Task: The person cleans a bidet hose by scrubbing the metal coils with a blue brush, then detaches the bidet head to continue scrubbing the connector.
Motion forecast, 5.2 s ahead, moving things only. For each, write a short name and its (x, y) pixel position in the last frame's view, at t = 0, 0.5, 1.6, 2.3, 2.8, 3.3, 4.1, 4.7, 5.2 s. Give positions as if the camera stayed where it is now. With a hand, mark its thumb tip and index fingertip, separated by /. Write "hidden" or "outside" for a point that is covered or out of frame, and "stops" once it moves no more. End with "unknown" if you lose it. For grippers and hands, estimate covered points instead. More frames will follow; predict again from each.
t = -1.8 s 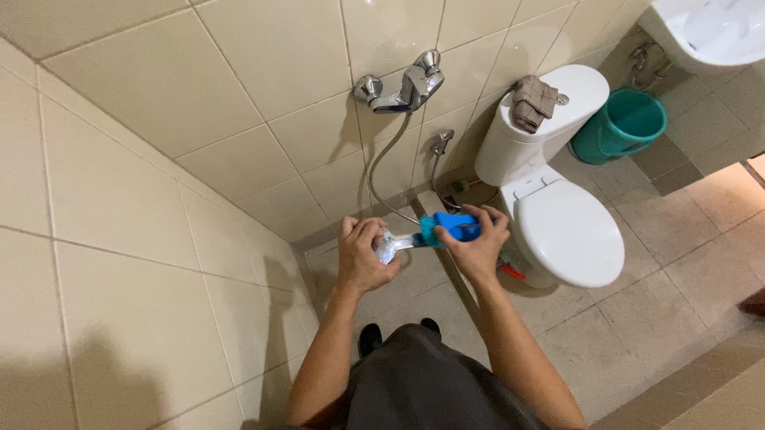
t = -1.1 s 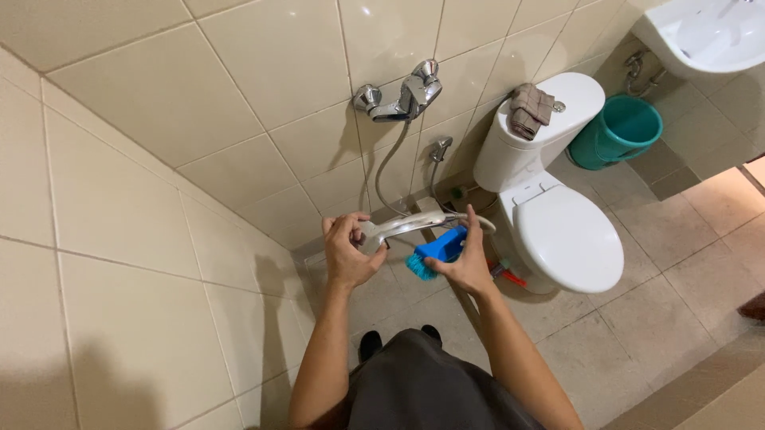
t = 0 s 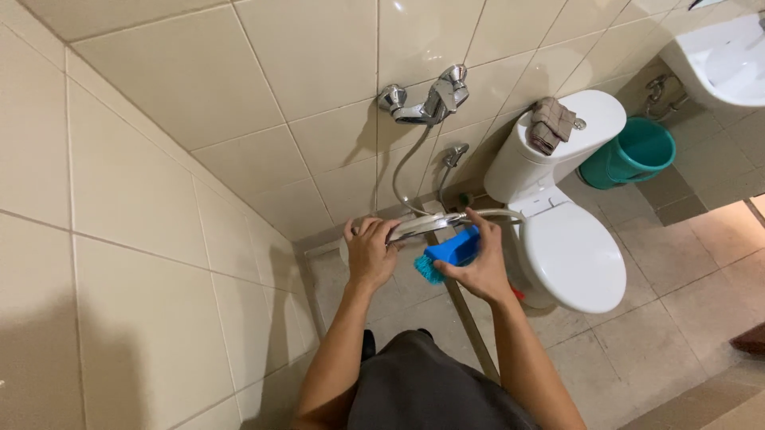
blue scrub brush: (449, 252) (460, 236) (475, 240) (483, 242) (480, 242) (467, 245) (456, 248) (458, 246) (462, 243)
left hand: (402, 242)/(398, 222) (400, 248)/(407, 229) (397, 253)/(405, 237) (396, 257)/(403, 238) (406, 255)/(399, 235) stops
right hand: (438, 267)/(470, 210) (434, 251)/(473, 227) (452, 249)/(486, 231) (457, 247)/(495, 233) (448, 254)/(492, 242) (438, 262)/(478, 250) (428, 270)/(456, 251) (427, 271)/(455, 247) (428, 268)/(460, 242)

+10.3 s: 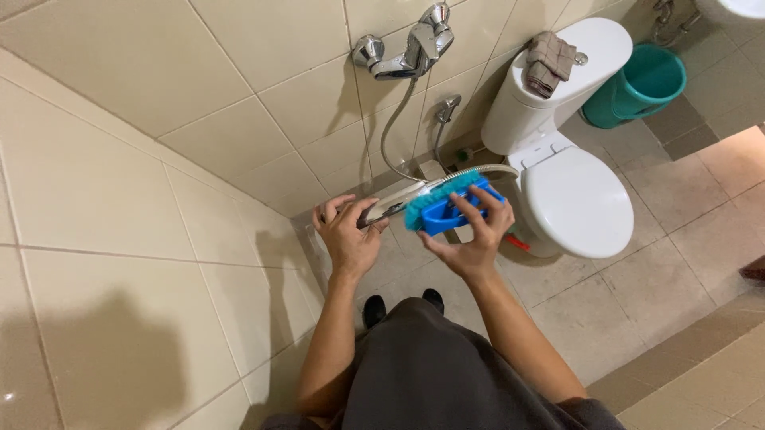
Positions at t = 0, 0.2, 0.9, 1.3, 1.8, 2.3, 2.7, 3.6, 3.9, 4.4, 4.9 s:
blue scrub brush: (451, 203) (447, 207) (463, 194) (467, 192) (479, 192) (461, 203) (467, 207) (443, 216) (452, 215) (442, 220) (446, 212)
chrome handheld shower head with hose: (369, 214) (370, 212) (363, 214) (363, 216) (366, 220) (367, 225) (368, 224) (370, 227) (370, 229) (373, 229) (379, 238)
left hand: (390, 221)/(375, 201) (391, 222)/(375, 201) (381, 222)/(366, 202) (382, 226)/(367, 206) (383, 228)/(374, 211) (384, 231)/(380, 213) (382, 232)/(381, 215) (386, 235)/(386, 218) (385, 237)/(384, 219) (392, 237)/(388, 220) (395, 244)/(395, 233)
right hand: (425, 233)/(453, 197) (422, 237)/(452, 199) (433, 222)/(465, 188) (440, 221)/(471, 187) (454, 214)/(485, 184) (442, 223)/(469, 195) (444, 223)/(475, 197) (425, 233)/(450, 206) (431, 229)/(460, 204) (422, 240)/(451, 211) (430, 219)/(464, 193)

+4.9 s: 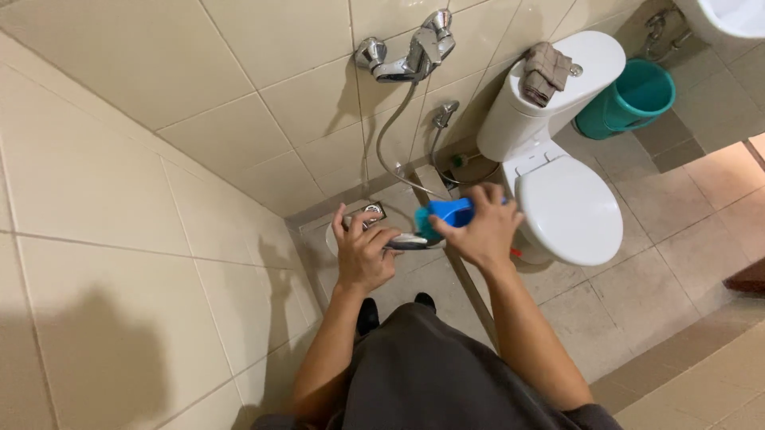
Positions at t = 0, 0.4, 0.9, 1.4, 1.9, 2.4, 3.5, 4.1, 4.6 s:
blue scrub brush: (449, 216) (443, 219) (439, 220) (445, 215) (465, 209) (454, 206) (462, 195) (458, 196) (453, 199)
chrome handheld shower head with hose: (382, 239) (382, 242) (390, 245) (392, 240) (401, 234) (395, 230) (383, 206) stops
left hand: (398, 245)/(398, 234) (395, 249)/(396, 239) (403, 251)/(404, 241) (407, 245)/(408, 236) (415, 240)/(416, 228) (408, 231)/(406, 220) (404, 211)/(396, 195) stops
right hand: (434, 222)/(467, 198) (429, 225)/(457, 201) (430, 226)/(451, 202) (435, 219)/(459, 193) (448, 219)/(472, 192) (435, 224)/(462, 186) (438, 208)/(473, 175) (435, 213)/(471, 181) (422, 223)/(461, 192)

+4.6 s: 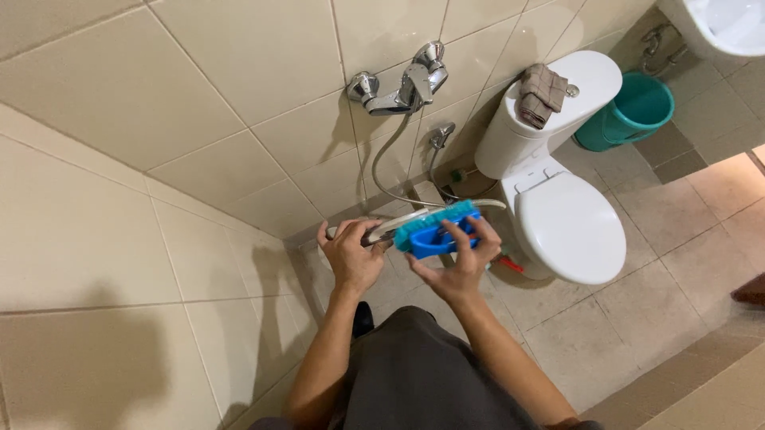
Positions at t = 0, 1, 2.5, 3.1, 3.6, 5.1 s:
chrome handheld shower head with hose: (369, 235) (366, 234) (349, 247) (343, 250) (343, 250) (329, 245)
left hand: (388, 241)/(380, 224) (391, 239)/(397, 213) (398, 242)/(384, 222) (388, 247)/(383, 230) (391, 254)/(391, 239) (380, 240)/(368, 222)
right hand: (411, 254)/(447, 224) (419, 255)/(452, 221) (425, 249)/(457, 223) (427, 245)/(458, 216) (424, 237)/(472, 207) (412, 246)/(454, 215)

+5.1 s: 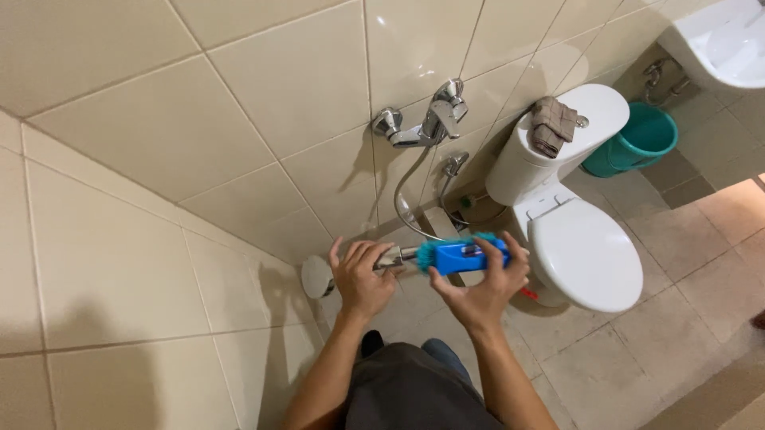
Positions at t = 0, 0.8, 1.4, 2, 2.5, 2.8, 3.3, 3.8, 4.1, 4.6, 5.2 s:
blue scrub brush: (463, 254) (500, 267) (510, 264) (499, 260) (497, 259) (496, 256) (488, 258) (479, 259) (496, 251) (493, 253) (471, 265)
chrome handheld shower head with hose: (351, 266) (393, 291) (395, 294) (383, 288) (381, 284) (379, 282) (377, 279) stops
left hand: (401, 263)/(391, 246) (445, 282)/(425, 262) (448, 282)/(426, 263) (430, 279)/(412, 258) (429, 274)/(411, 257) (427, 273)/(409, 254) (425, 271)/(408, 252) (428, 276)/(411, 256) (425, 275)/(409, 254) (431, 278)/(416, 258) (413, 284)/(422, 268)
right hand: (435, 271)/(477, 242) (472, 285)/(510, 271) (477, 281)/(518, 280) (464, 278)/(499, 278) (461, 279)/(494, 256) (462, 276)/(495, 253) (455, 279)/(488, 255) (449, 284)/(482, 256) (471, 265)/(512, 251) (468, 271)/(500, 255) (454, 277)/(479, 256)

